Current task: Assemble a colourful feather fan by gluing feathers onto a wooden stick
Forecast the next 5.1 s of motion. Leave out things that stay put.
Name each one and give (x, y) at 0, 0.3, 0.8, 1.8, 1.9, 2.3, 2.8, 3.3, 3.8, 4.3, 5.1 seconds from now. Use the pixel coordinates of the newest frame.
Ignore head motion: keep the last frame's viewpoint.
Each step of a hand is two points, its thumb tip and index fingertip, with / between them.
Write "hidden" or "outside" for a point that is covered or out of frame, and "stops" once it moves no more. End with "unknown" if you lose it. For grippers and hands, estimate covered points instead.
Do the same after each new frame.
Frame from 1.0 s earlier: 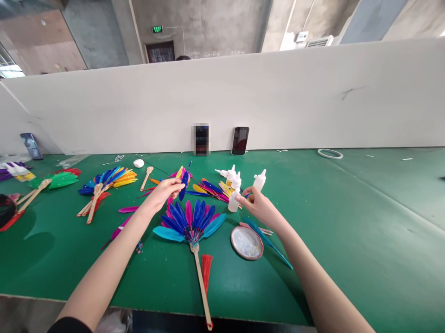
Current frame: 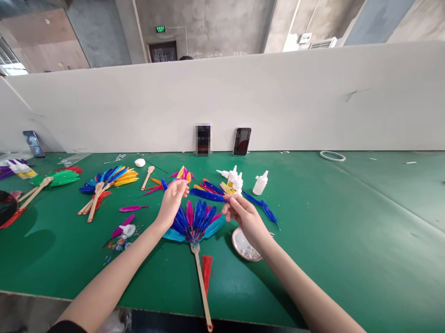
dark blue feather: (207, 196) (205, 210) (206, 209) (206, 208) (206, 207) (205, 206) (199, 211) (203, 216) stops
left hand: (186, 181)/(190, 184) (213, 211)/(209, 209) (207, 209)/(208, 212) (207, 206)/(205, 211) (203, 201)/(202, 206) (201, 200)/(200, 205) (149, 208)/(145, 214) (204, 213)/(197, 220) (201, 218)/(199, 224) (188, 205)/(185, 214) (202, 221)/(196, 224)
right hand: (229, 196)/(224, 199) (219, 204)/(216, 208) (220, 204)/(218, 208) (222, 203)/(219, 206) (224, 202)/(220, 205) (223, 202)/(220, 205) (221, 205)/(216, 209) (214, 210)/(211, 215) (213, 211)/(211, 216) (219, 209)/(215, 207) (217, 209)/(213, 209)

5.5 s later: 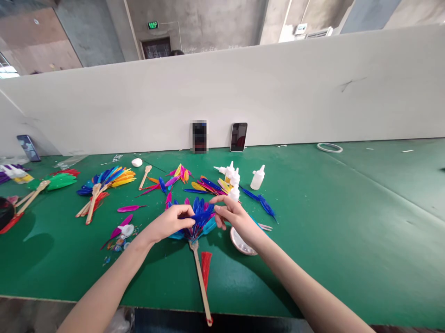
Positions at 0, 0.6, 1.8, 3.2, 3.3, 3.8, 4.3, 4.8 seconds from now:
dark blue feather: (198, 217) (199, 215) (198, 214) (187, 199) stops
left hand: (196, 222)/(191, 221) (197, 218)/(191, 221) (193, 213)/(192, 219) (191, 200)/(190, 206) (192, 202)/(191, 207) (192, 202)/(187, 207) stops
right hand: (214, 205)/(210, 204) (215, 204)/(212, 203) (215, 204)/(213, 202) (203, 217)/(204, 226) stops

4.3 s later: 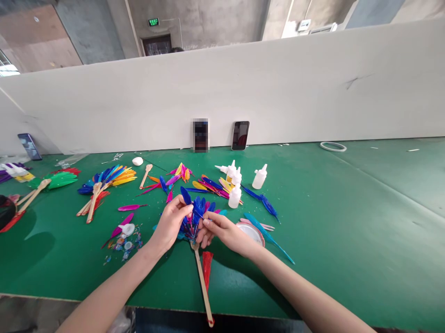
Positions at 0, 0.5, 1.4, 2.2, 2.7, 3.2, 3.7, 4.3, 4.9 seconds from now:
left hand: (195, 206)/(189, 208) (193, 203)/(188, 207) (197, 206)/(194, 202) (194, 203)/(190, 208) (189, 200)/(186, 210) (191, 201)/(187, 210) (189, 198)/(185, 210) (157, 185)/(155, 196) (185, 199)/(184, 189)

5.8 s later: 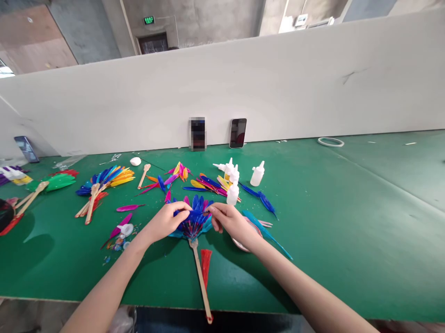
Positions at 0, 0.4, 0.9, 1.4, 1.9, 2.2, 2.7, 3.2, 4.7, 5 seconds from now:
dark blue feather: (193, 213) (194, 213) (192, 217) (180, 214) (182, 216) (185, 221) (192, 223) (193, 225) (190, 232) (190, 232)
white glue bottle: (232, 194) (232, 194) (232, 194) (233, 194) (222, 190) (227, 193) (222, 197) (227, 193) (224, 196) (223, 197)
left hand: (190, 211)/(192, 217) (192, 215)/(190, 219) (200, 216)/(197, 221) (190, 204)/(187, 209) (194, 209)/(201, 208) (197, 214)/(204, 212) (202, 218)/(209, 217) (204, 220)/(210, 218) (205, 224)/(211, 221) (207, 224)/(211, 224)
right hand: (208, 206)/(208, 219) (209, 205)/(213, 219) (214, 200)/(208, 203) (227, 200)/(228, 192) (218, 195)/(220, 189) (221, 193)/(224, 191) (221, 194)/(218, 192) (219, 194)/(217, 189) (220, 196)/(217, 191) (219, 197)/(216, 193)

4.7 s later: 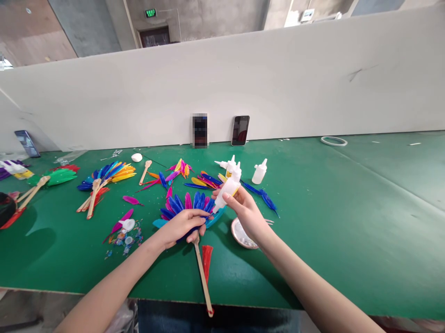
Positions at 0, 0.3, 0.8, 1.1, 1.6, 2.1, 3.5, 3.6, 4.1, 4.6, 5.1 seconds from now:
left hand: (207, 220)/(213, 217) (209, 220)/(213, 220) (210, 218)/(208, 224) (210, 218)/(208, 224) (210, 218)/(208, 225) (209, 218)/(208, 223) (207, 215)/(205, 220) stops
right hand: (223, 192)/(220, 188) (222, 193)/(219, 190) (223, 193)/(219, 191) (223, 192)/(219, 190) (223, 192)/(220, 189) (223, 192)/(221, 189) (229, 187)/(227, 184) (230, 187)/(227, 184) (224, 190)/(221, 188) (231, 185)/(228, 182) (230, 186)/(226, 186)

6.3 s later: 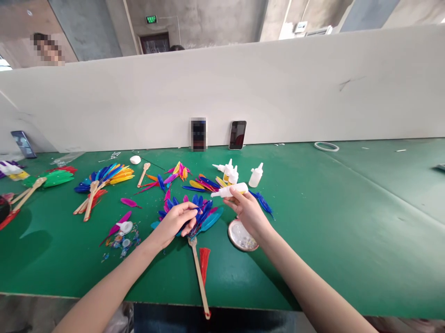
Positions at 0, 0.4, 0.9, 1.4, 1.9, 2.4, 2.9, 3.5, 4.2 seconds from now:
dark blue feather: (185, 222) (181, 220) (166, 198) (161, 194) (155, 193) (145, 182) (126, 167) (159, 168) (183, 169)
feather fan with wooden handle and red tassel: (192, 237) (192, 237) (192, 237) (192, 237) (192, 237) (190, 236) (193, 210) (203, 199) (201, 200)
left hand: (200, 209)/(199, 213) (197, 207)/(195, 212) (182, 194)/(181, 201) (166, 186)/(166, 180) (157, 187)/(163, 183) (155, 181)/(158, 182) (137, 165)/(138, 171) unknown
right hand: (228, 187)/(229, 188) (232, 184)/(232, 186) (236, 184)/(233, 187) (222, 199)/(231, 194) (229, 191)/(238, 178) (187, 259)/(184, 234) (199, 223)/(197, 218) (206, 210)/(206, 209) (202, 212)/(202, 211)

